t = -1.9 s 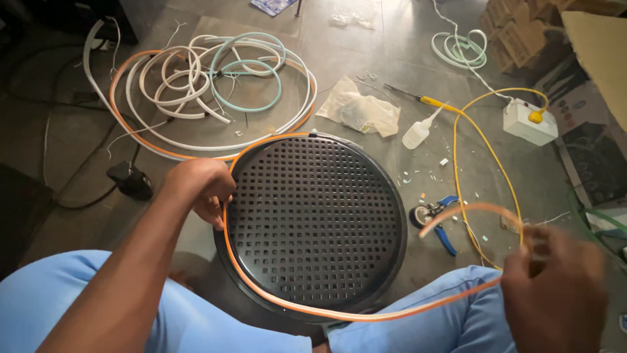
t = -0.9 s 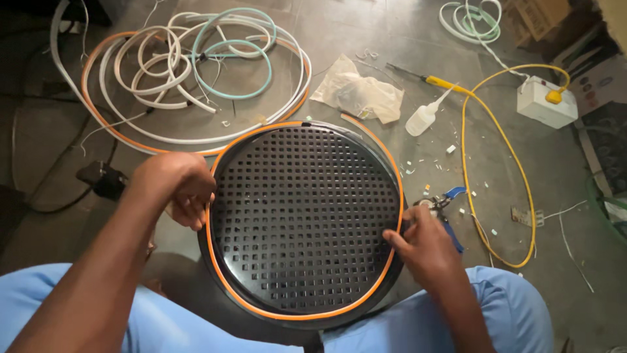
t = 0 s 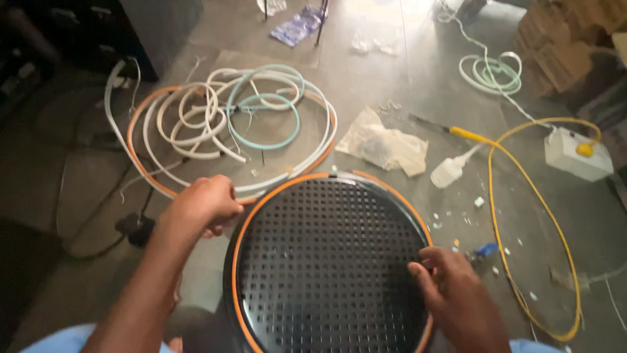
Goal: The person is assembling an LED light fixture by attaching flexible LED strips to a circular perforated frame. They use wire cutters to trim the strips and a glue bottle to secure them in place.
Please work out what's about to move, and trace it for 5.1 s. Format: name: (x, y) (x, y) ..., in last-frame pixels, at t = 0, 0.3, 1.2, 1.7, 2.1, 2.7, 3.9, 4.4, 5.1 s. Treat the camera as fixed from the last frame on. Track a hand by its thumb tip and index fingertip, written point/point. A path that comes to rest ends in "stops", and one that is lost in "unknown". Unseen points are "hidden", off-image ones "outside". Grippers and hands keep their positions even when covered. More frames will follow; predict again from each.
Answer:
orange flexible LED strip: (236, 294) (235, 238) (309, 164) (311, 162) (314, 166) (315, 165) (307, 167) stops
white glue bottle: (449, 171) (449, 171) (449, 171) (449, 171) (449, 171) (477, 154) (358, 159) (362, 158) (378, 158)
left hand: (243, 207)/(231, 210) (271, 182)/(269, 172) (290, 169)/(297, 163) (286, 169)/(296, 166) (288, 175)/(299, 168) (294, 171)/(301, 167) (288, 172)/(295, 169) (286, 172)/(296, 170) (279, 176)/(298, 170)
right hand: (413, 266)/(425, 253) (355, 195)/(358, 189) (337, 166)/(325, 159) (346, 157)/(337, 146) (440, 199)/(463, 218) (480, 144)/(481, 143) (363, 167)/(355, 148) (367, 166)/(362, 145) (378, 168)/(379, 145)

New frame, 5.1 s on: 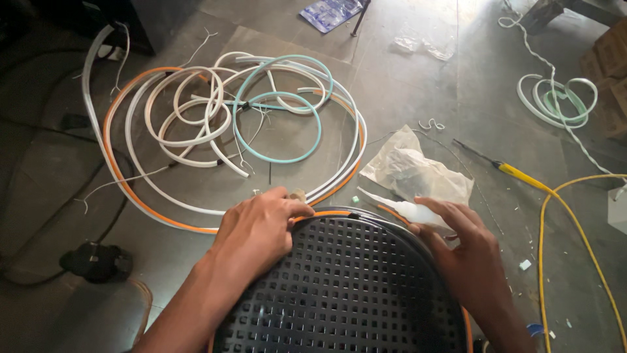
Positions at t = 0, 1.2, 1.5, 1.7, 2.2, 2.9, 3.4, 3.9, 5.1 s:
orange flexible LED strip: (326, 213) (316, 212) (310, 212) (306, 213) (293, 220) (301, 219) (302, 218) (268, 236) (255, 240)
white glue bottle: (419, 215) (403, 218) (375, 223) (363, 224) (343, 204) (377, 226) (436, 280) (435, 285) (385, 291)
left hand: (286, 220)/(312, 213) (267, 229)/(268, 224) (259, 229)/(276, 221) (261, 228)/(276, 223) (260, 229)/(274, 225) (260, 233)/(273, 227) (257, 236)/(275, 225) (217, 284)/(243, 252) (215, 293)/(236, 254)
right hand: (418, 227)/(423, 197) (402, 234)/(405, 201) (377, 238)/(378, 205) (368, 234)/(364, 206) (355, 219)/(335, 192) (386, 239)/(382, 209) (429, 295)/(433, 263) (428, 294)/(426, 265) (384, 305)/(386, 268)

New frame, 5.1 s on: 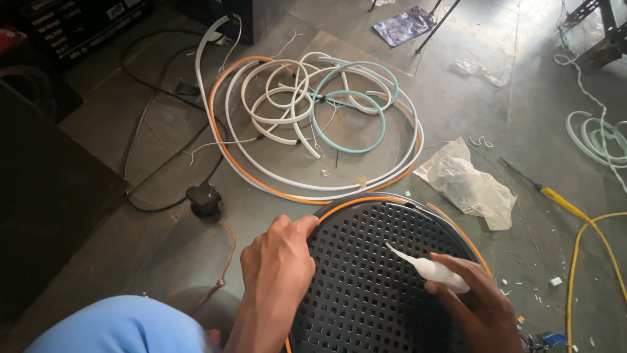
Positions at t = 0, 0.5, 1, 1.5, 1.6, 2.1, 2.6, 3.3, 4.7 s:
orange flexible LED strip: (333, 210) (333, 212) (328, 214) (329, 214) (328, 215) (329, 216) (326, 215) (328, 216) (296, 255)
white glue bottle: (439, 274) (392, 218) (379, 203) (403, 220) (416, 231) (453, 263) (455, 260) (454, 265) (442, 262)
left hand: (296, 245)/(314, 219) (300, 245)/(314, 220) (299, 242)/(313, 221) (300, 244)/(313, 220) (299, 243)/(313, 220) (296, 244)/(313, 220) (294, 244)/(312, 221) (296, 245)/(312, 223) (277, 263)/(279, 263)
right hand: (432, 288)/(437, 258) (388, 230)/(384, 204) (389, 216)/(369, 192) (403, 231)/(403, 204) (415, 246)/(416, 217) (449, 277)/(454, 251) (453, 273)/(455, 248) (450, 276)/(451, 252) (433, 276)/(437, 246)

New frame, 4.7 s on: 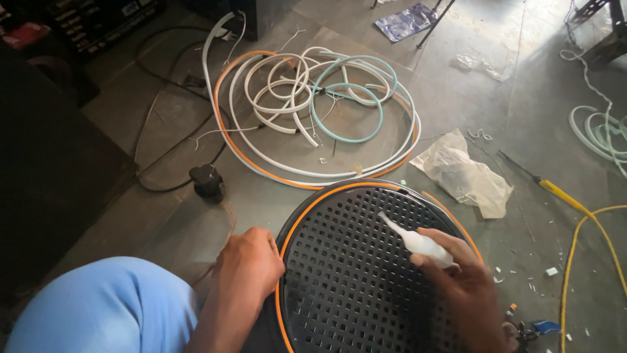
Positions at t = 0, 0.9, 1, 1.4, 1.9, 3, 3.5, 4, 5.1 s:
orange flexible LED strip: (288, 240) (286, 248) (286, 249) (287, 251) (285, 255) (281, 255) (277, 259) (277, 260) (282, 264)
white glue bottle: (427, 248) (344, 221) (340, 222) (341, 223) (393, 264) (429, 262) (502, 281) (502, 279) (496, 266)
left hand: (269, 247)/(272, 248) (267, 259)/(264, 256) (266, 258)/(264, 255) (267, 259)/(263, 256) (268, 261)/(261, 256) (264, 261)/(264, 267) (274, 275)/(264, 284) (276, 271)/(268, 280) (286, 235)/(276, 243)
right hand: (418, 261)/(423, 233) (350, 236)/(330, 215) (354, 240)/(327, 215) (362, 240)/(333, 215) (387, 283)/(390, 254) (428, 270)/(436, 250) (499, 276)/(525, 276) (503, 275)/(523, 276) (493, 267)/(524, 267)

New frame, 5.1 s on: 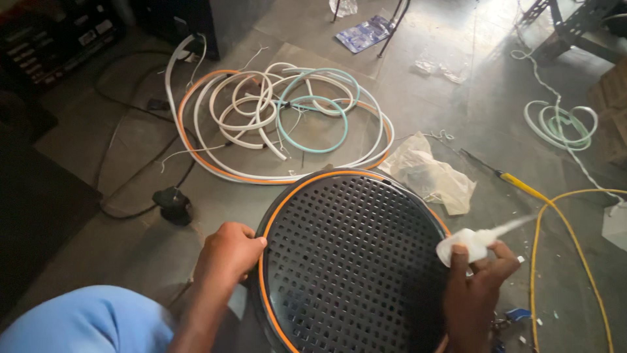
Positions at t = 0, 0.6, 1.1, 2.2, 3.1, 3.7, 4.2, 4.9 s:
orange flexible LED strip: (262, 265) (266, 290) (280, 314) (284, 329) (263, 301) (259, 290) (261, 291) (314, 177)
white glue bottle: (464, 246) (427, 236) stops
left hand: (264, 237)/(256, 246) (256, 246)/(252, 245) (253, 266)/(253, 271) (264, 287)/(259, 295) (265, 272)/(249, 279) (277, 234)/(252, 244) (287, 222)/(267, 229) (423, 196)/(419, 186)
right hand: (461, 247)/(489, 244) (421, 242)/(434, 229) (435, 282)/(460, 264) (459, 329)/(466, 321) (469, 269)/(473, 266) (470, 241)/(472, 239) (453, 246)/(455, 238) (459, 243)/(461, 243)

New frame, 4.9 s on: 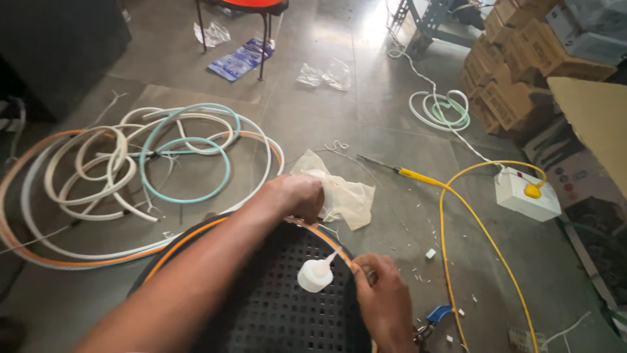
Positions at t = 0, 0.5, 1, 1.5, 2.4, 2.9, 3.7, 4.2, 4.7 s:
orange flexible LED strip: (186, 240) (307, 226) (158, 263) (115, 321) (121, 307) (124, 323) outside outside outside
left hand: (314, 224)/(309, 214) (278, 190)/(270, 186) (275, 233)/(271, 223) outside unknown
right hand: (354, 267)/(358, 265) (354, 265)/(359, 262) (368, 272)/(367, 266) (357, 304)/(368, 293) (356, 300)/(363, 283) (353, 284)/(346, 265) (381, 291)/(375, 270) (349, 349)/(356, 325) outside

